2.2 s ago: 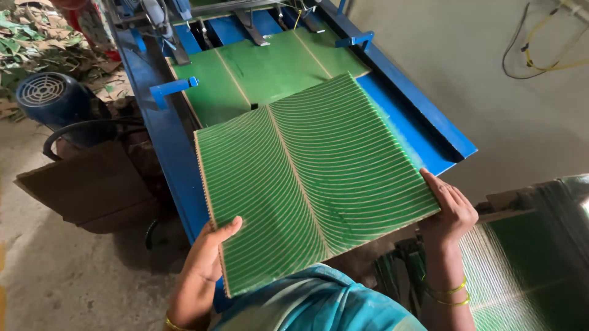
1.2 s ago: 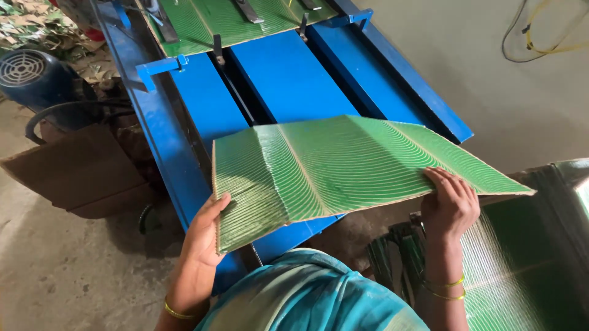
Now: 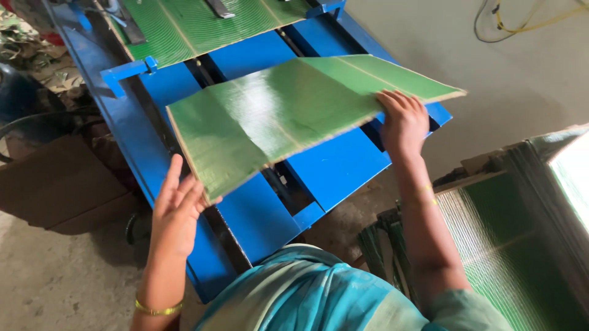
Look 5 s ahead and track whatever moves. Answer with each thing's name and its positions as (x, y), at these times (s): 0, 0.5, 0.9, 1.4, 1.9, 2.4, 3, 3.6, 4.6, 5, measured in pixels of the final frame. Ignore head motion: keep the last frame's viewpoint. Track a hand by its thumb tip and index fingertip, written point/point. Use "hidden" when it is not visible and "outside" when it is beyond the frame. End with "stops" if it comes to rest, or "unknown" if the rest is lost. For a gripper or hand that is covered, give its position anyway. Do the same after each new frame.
green leaf-print paper sheet: (299, 110) (287, 99) (314, 118) (230, 13) stops
green leaf-print paper sheet: (575, 170) (575, 170) (575, 170) (575, 170) (575, 170) outside outside (556, 195) (278, 107) (256, 72)
green leaf-print paper sheet: hidden hidden hidden hidden hidden hidden hidden outside outside (534, 229)
left hand: (196, 186)/(182, 156) (209, 174)/(219, 154) (227, 216)/(232, 201) (249, 209)/(255, 197) (252, 208)/(257, 196) (250, 213)/(255, 200) (254, 214)/(258, 201) (361, 170)/(374, 163) (173, 201)/(172, 174) (189, 141)/(183, 123)
right hand: (387, 111)/(378, 95) (331, 126)/(322, 113) (355, 165)/(347, 151) (556, 199)/(582, 191) (572, 206)/(566, 205) (538, 163)/(544, 171) (548, 165)/(542, 170) (370, 215)/(368, 200) (412, 168)/(437, 132) (417, 214)/(462, 186)

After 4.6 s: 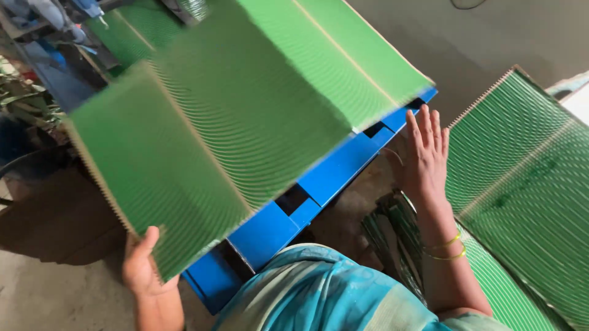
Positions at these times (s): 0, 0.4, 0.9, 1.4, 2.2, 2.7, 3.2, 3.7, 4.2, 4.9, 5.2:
green leaf-print paper sheet: (244, 115) (215, 82) (227, 83) (248, 104) (253, 105) stops
green leaf-print paper sheet: (534, 193) (527, 194) (526, 197) (521, 198) (556, 220) (534, 205) (477, 194) (456, 201) (464, 196) (475, 202) (474, 197)
left hand: (153, 231)/(149, 202) (159, 166)/(150, 148) (173, 148)/(168, 141) (197, 164)/(165, 157) (247, 199)/(232, 175) (262, 208)/(252, 184) (295, 191)/(300, 173) (327, 186)/(326, 167) (313, 184)/(322, 164) (327, 195)/(334, 171) (328, 203)/(329, 169)
right hand: (394, 153)/(413, 113) (409, 196)/(451, 160) (413, 195)/(450, 167) (411, 195)/(449, 167) (486, 166)/(530, 142) (413, 176)/(432, 149) (390, 184)/(392, 184) (336, 231)/(332, 201) (332, 211)/(338, 196) (336, 200)/(337, 199) (354, 194)/(354, 196)

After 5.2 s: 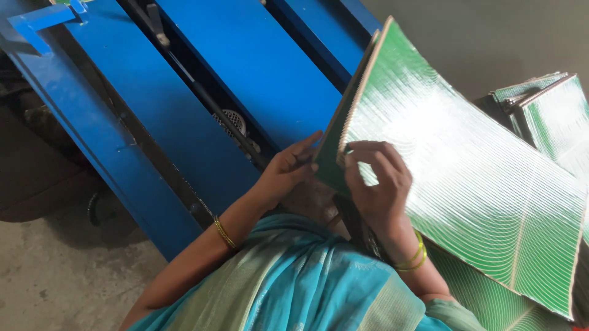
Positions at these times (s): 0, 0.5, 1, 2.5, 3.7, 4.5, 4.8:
green leaf-print paper sheet: (469, 170) (469, 132) (511, 169) hidden (200, 186) (233, 169) (236, 169)
green leaf-print paper sheet: (335, 152) (311, 105) (252, 26) outside stops
left hand: (315, 168)/(320, 133) (267, 118)/(268, 107) (137, 76)/(140, 66) (293, 161)/(285, 186) (47, 267)/(54, 264) (103, 228)/(110, 227) (120, 237)/(139, 234)
right hand: (349, 157)/(350, 158) (388, 187)/(388, 192) (497, 212)/(494, 214) unknown

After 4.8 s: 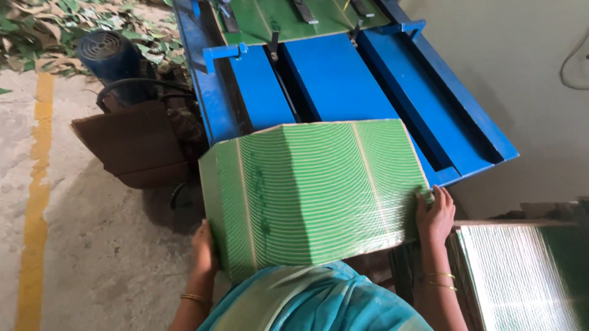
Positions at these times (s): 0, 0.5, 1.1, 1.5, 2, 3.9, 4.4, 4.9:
green leaf-print paper sheet: (308, 193) (331, 158) (401, 100) (348, 105) (343, 131) (295, 23) stops
left hand: (204, 222)/(216, 226) (227, 195)/(241, 194) (264, 194)/(248, 174) (259, 198)/(243, 179) (260, 195)/(246, 175) unknown
right hand: (419, 196)/(436, 187) (361, 228)/(354, 189) (475, 127)/(462, 111) (389, 117)/(373, 107) (379, 168)/(357, 146) outside outside outside

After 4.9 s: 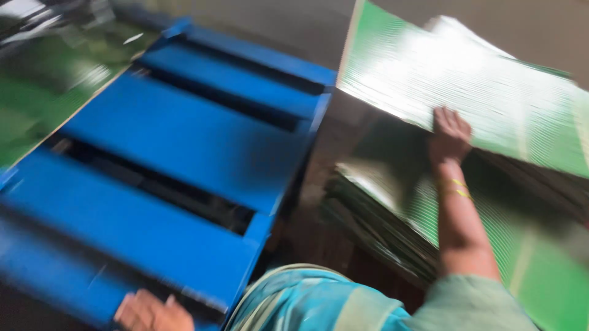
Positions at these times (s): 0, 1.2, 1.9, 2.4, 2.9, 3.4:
green leaf-print paper sheet: (465, 101) outside (101, 178) (121, 211) (123, 222) (143, 174)
left hand: (169, 296)/(139, 295) (162, 301)/(132, 297) (160, 300)/(129, 296) (159, 297)/(128, 292) (163, 296)/(132, 292) (167, 294)/(137, 287)
right hand: (437, 130)/(437, 109) (219, 137)/(196, 133) (221, 159)/(193, 154) (252, 177)/(227, 170) (202, 197)/(201, 148) (200, 190)/(197, 145)

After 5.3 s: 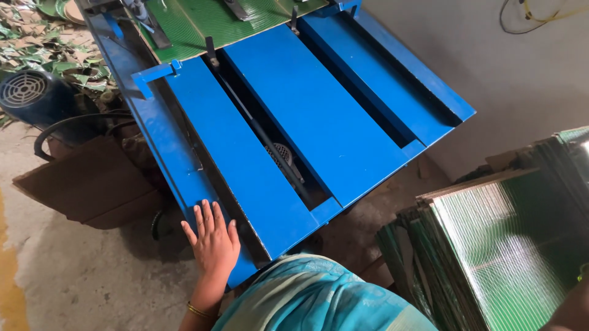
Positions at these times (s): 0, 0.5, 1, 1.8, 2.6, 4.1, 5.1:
green leaf-print paper sheet: hidden hidden (506, 104) (283, 107) (313, 101) (281, 69) (281, 69)
green leaf-print paper sheet: (515, 253) (515, 253) (515, 253) (515, 253) (515, 253) (553, 287) (338, 164)
left hand: (233, 221)/(214, 203) (235, 221)/(215, 204) (234, 220)/(215, 203) (217, 177)/(194, 140) (246, 175)/(240, 158) (328, 207)/(329, 185) (197, 194)/(205, 179)

